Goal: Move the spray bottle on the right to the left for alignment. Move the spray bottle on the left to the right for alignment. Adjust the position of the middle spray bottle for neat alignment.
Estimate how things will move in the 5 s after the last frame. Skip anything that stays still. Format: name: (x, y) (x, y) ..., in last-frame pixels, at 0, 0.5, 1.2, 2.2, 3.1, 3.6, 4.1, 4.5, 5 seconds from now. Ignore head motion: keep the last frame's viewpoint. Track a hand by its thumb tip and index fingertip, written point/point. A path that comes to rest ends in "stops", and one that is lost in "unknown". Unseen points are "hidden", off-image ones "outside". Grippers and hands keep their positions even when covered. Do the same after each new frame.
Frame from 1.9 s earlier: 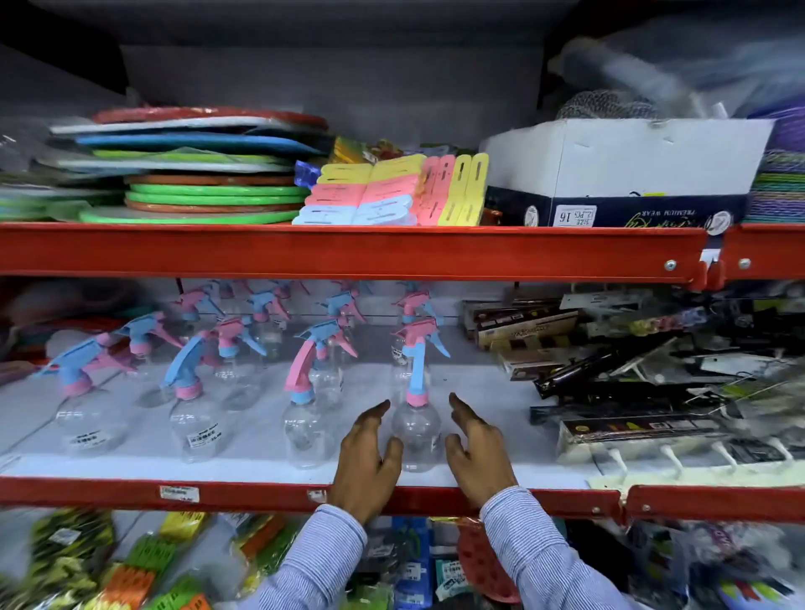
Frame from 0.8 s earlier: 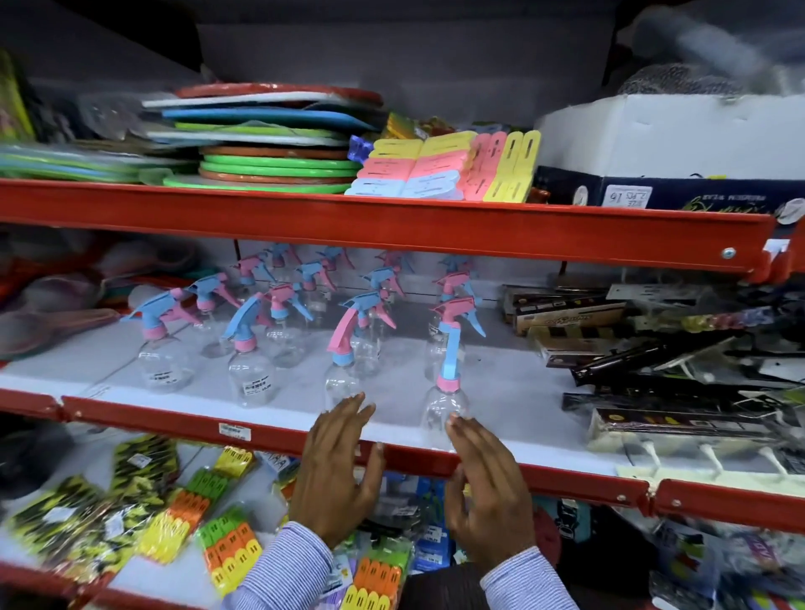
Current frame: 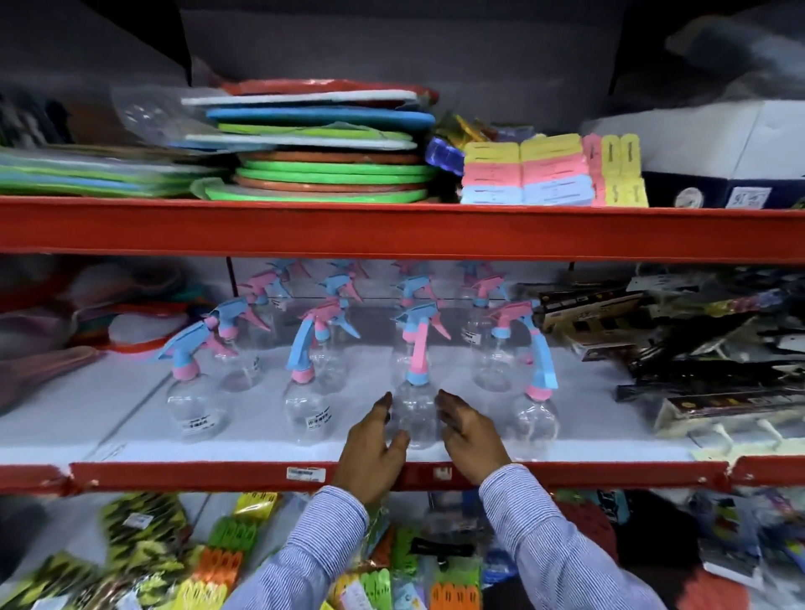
clear spray bottle with blue head: (304, 389) (304, 389) (304, 389) (302, 395) (301, 405) stops
clear spray bottle with blue head: (190, 384) (190, 384) (190, 384) (190, 384) (190, 384) (191, 385) (188, 397) (181, 401) (181, 401)
left hand: (402, 431)/(390, 393) (399, 448)/(402, 413) (295, 483)/(272, 433) (283, 441)/(290, 411) (177, 463)/(181, 422) (173, 436)/(164, 392) (154, 451)/(165, 405) (138, 454)/(143, 413) (145, 447)/(153, 409)
right hand: (448, 431)/(437, 395) (449, 445)/(441, 408) (376, 485)/(368, 432) (327, 440)/(319, 408) (253, 471)/(242, 416) (204, 430)/(226, 386) (210, 443)/(222, 403) (203, 443)/(225, 398) (201, 450)/(217, 409)

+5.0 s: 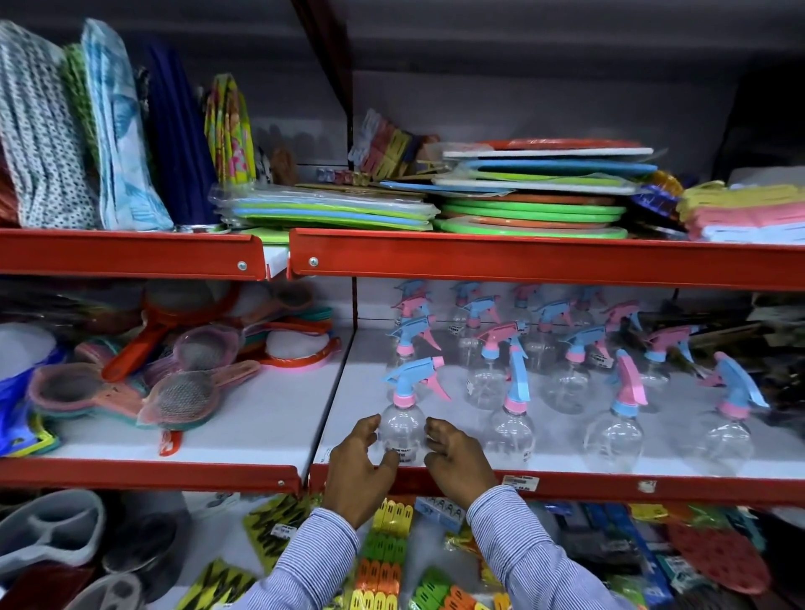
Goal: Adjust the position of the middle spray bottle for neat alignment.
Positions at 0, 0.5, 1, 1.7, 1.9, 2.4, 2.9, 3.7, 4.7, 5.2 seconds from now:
left hand: (394, 451)/(388, 417) (391, 441)/(395, 418) (495, 463)/(493, 433) (512, 446)/(494, 410) (510, 450)/(498, 409) (509, 453)/(490, 407) (590, 463)/(602, 439) (630, 451)/(599, 416) (623, 454)/(601, 410) (726, 474)/(722, 452)
right hand: (428, 457)/(424, 420) (487, 459)/(470, 430) (538, 448)/(522, 399) (546, 454)/(530, 421) (546, 457)/(531, 424) (552, 461)/(537, 423) (682, 466)/(673, 447) (650, 459)/(622, 423) (660, 458)/(636, 422) (787, 482)/(777, 464)

